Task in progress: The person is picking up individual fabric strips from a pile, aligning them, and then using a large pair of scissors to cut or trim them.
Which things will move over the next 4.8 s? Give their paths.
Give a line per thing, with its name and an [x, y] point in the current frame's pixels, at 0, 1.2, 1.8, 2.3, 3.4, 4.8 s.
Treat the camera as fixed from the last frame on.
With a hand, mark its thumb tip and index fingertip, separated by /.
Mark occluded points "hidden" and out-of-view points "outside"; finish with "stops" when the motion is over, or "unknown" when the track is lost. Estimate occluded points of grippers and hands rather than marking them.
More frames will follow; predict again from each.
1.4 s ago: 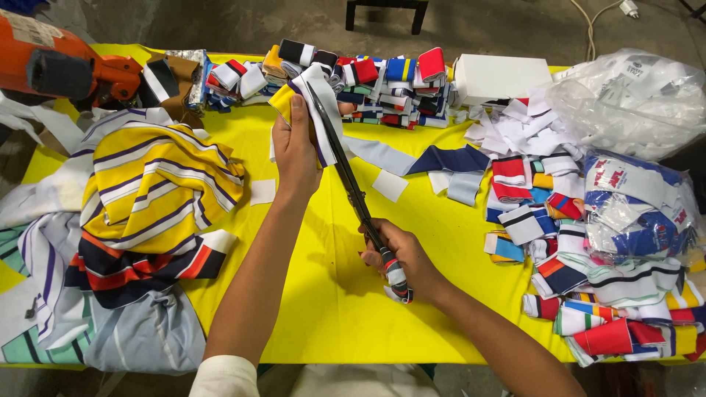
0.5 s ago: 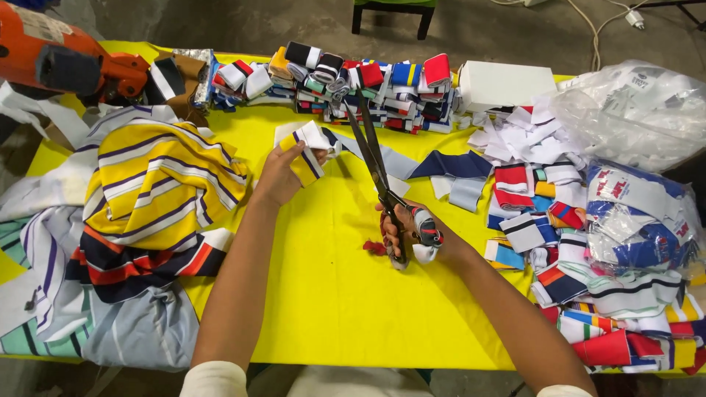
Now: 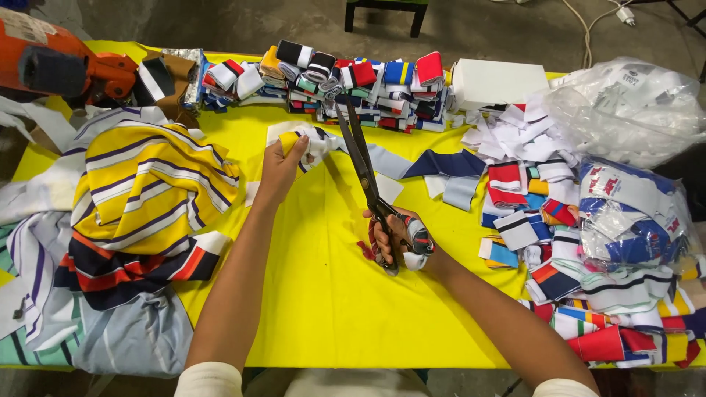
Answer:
large black scissors with cloth-wrapped handles: [376, 203] [376, 203] [377, 204] [377, 204] [357, 227] [364, 217]
yellow, purple and white striped fabric strip: [303, 144] [312, 130] [310, 124] [314, 129] [263, 104] [305, 120]
left hand: [306, 137]/[309, 143] [303, 128]/[308, 115] [301, 121]/[309, 109] [310, 136]/[296, 117] [267, 114]/[232, 90] [335, 139]/[300, 96]
right hand: [387, 213]/[365, 216] [389, 209]/[365, 213] [388, 209]/[365, 214] [388, 207]/[365, 214] [377, 274]/[371, 275] [375, 264]/[365, 255]

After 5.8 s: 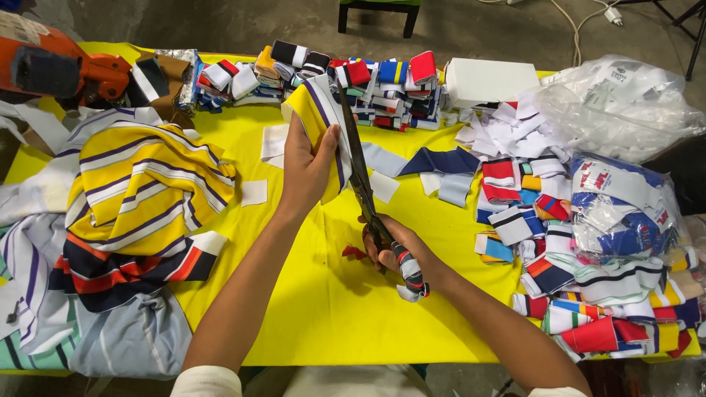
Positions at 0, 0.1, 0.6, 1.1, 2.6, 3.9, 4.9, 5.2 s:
large black scissors with cloth-wrapped handles: [370, 210] [369, 210] [370, 209] [369, 205] [364, 210] [358, 212] stops
yellow, purple and white striped fabric strip: [322, 125] [323, 125] [321, 123] [319, 121] [320, 132] [311, 123] stops
left hand: [335, 130]/[318, 102] [338, 135]/[320, 104] [334, 135]/[317, 102] [335, 134]/[319, 96] [318, 120]/[318, 108] [304, 123]/[304, 117] [296, 117]/[299, 110] [311, 123]/[304, 105]
right hand: [373, 259]/[358, 224] [373, 256]/[359, 239] [369, 257]/[366, 239] [367, 246]/[368, 247] [366, 254]/[358, 232] [364, 265]/[356, 229] [359, 275]/[347, 236] [365, 271]/[355, 233]

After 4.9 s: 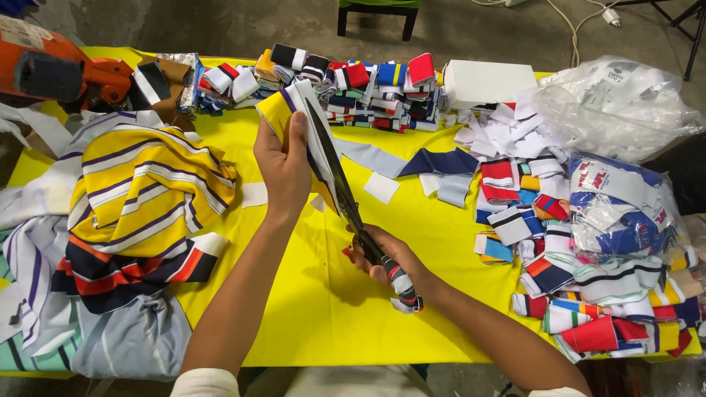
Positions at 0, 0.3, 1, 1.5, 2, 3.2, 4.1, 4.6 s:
large black scissors with cloth-wrapped handles: [354, 216] [357, 216] [355, 216] [353, 216] [352, 217] [351, 218] [372, 238] [378, 240]
yellow, purple and white striped fabric strip: [303, 129] [304, 124] [297, 120] [294, 117] [291, 114] [290, 117] [319, 145] [343, 153]
left hand: [295, 118]/[298, 112] [310, 125]/[304, 106] [291, 120]/[283, 96] [283, 121]/[279, 98] [285, 120]/[282, 94] [281, 120]/[282, 97] [313, 137]/[306, 125] [344, 140]/[342, 126]
right hand: [359, 274]/[347, 236] [365, 271]/[354, 233] [364, 273]/[350, 233] [359, 267]/[348, 237] [359, 260]/[349, 245] [355, 263]/[348, 244] [412, 276]/[396, 228] [363, 175]/[358, 176]

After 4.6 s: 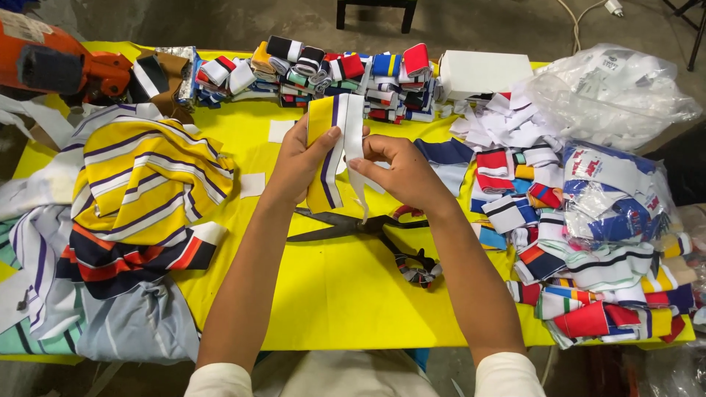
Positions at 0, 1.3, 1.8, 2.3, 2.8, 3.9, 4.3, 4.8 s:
large black scissors with cloth-wrapped handles: [368, 226] [363, 225] [373, 218] [408, 231] [374, 216] [360, 192] [366, 194] [381, 192]
yellow, purple and white striped fabric strip: [334, 141] [301, 171] [297, 163] [292, 154] [275, 70] [282, 69] [302, 74] [341, 87]
left hand: [335, 128]/[334, 114] [298, 164]/[281, 151] [285, 164]/[282, 149] [282, 139]/[261, 136] [269, 52]/[264, 42] [283, 59]/[276, 39] [316, 68]/[301, 42] [360, 90]/[324, 53]
right hand: [354, 162]/[349, 163] [410, 261]/[399, 221] [418, 242]/[408, 222] [432, 255]/[426, 272] [397, 265]/[367, 250] [375, 217]/[364, 231] [379, 217]/[367, 228] [388, 204]/[374, 218]

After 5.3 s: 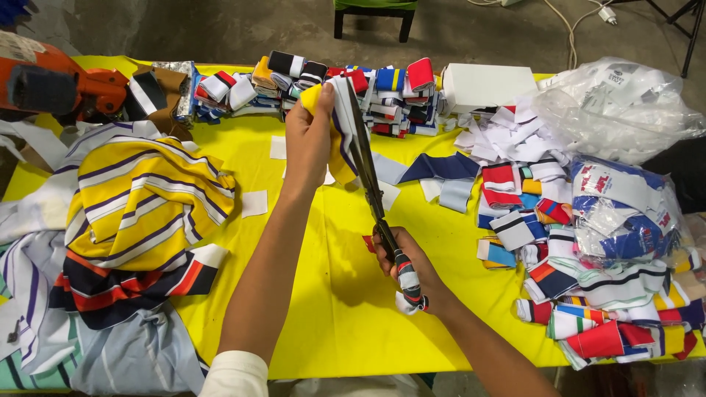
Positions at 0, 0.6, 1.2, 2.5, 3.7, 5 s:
large black scissors with cloth-wrapped handles: [376, 205] [375, 204] [368, 215] [388, 215] [358, 207] [353, 208]
yellow, purple and white striped fabric strip: [335, 119] [335, 101] [317, 97] [350, 104] [302, 100] [298, 97]
left hand: [331, 88]/[337, 96] [342, 97]/[344, 97] [335, 94]/[320, 82] [371, 116]/[363, 99] [290, 88]/[287, 77] [289, 88]/[280, 67]
right hand: [382, 279]/[378, 237] [377, 273]/[374, 242] [375, 273]/[371, 244] [395, 278]/[383, 240] [365, 236]/[362, 229] [355, 252]/[360, 252]

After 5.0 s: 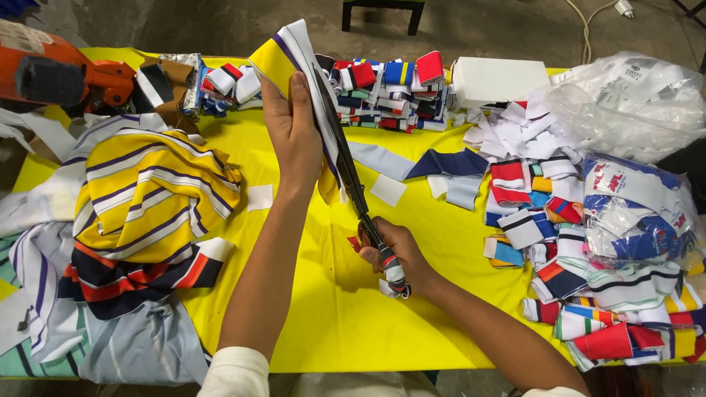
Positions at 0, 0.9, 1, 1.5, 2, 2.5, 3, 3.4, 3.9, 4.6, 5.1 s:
large black scissors with cloth-wrapped handles: [360, 203] [376, 203] [376, 203] [374, 199] [373, 198] [372, 198] [372, 197] [374, 199] [387, 240] [377, 238] [377, 238]
yellow, purple and white striped fabric strip: [306, 89] [338, 89] [338, 89] [334, 88] [332, 88] [331, 88] [329, 90] [326, 87] [287, 95] [353, 137] [333, 108]
left hand: [297, 80]/[288, 58] [344, 99]/[334, 71] [344, 98]/[333, 70] [341, 97]/[332, 68] [338, 96]/[326, 66] [333, 94]/[326, 64] [335, 95]/[333, 70] [329, 88]/[322, 59] [290, 75]/[292, 56] [373, 119]/[374, 95] [313, 87]/[324, 91]
right hand: [361, 248]/[366, 248] [376, 252]/[371, 240] [376, 249]/[371, 238] [371, 241]/[367, 233] [368, 240]/[373, 239] [367, 238]/[374, 239] [368, 239]/[374, 242] [374, 241]/[377, 245] [400, 291]/[416, 252] [353, 167]/[345, 154] [436, 153]/[426, 163]

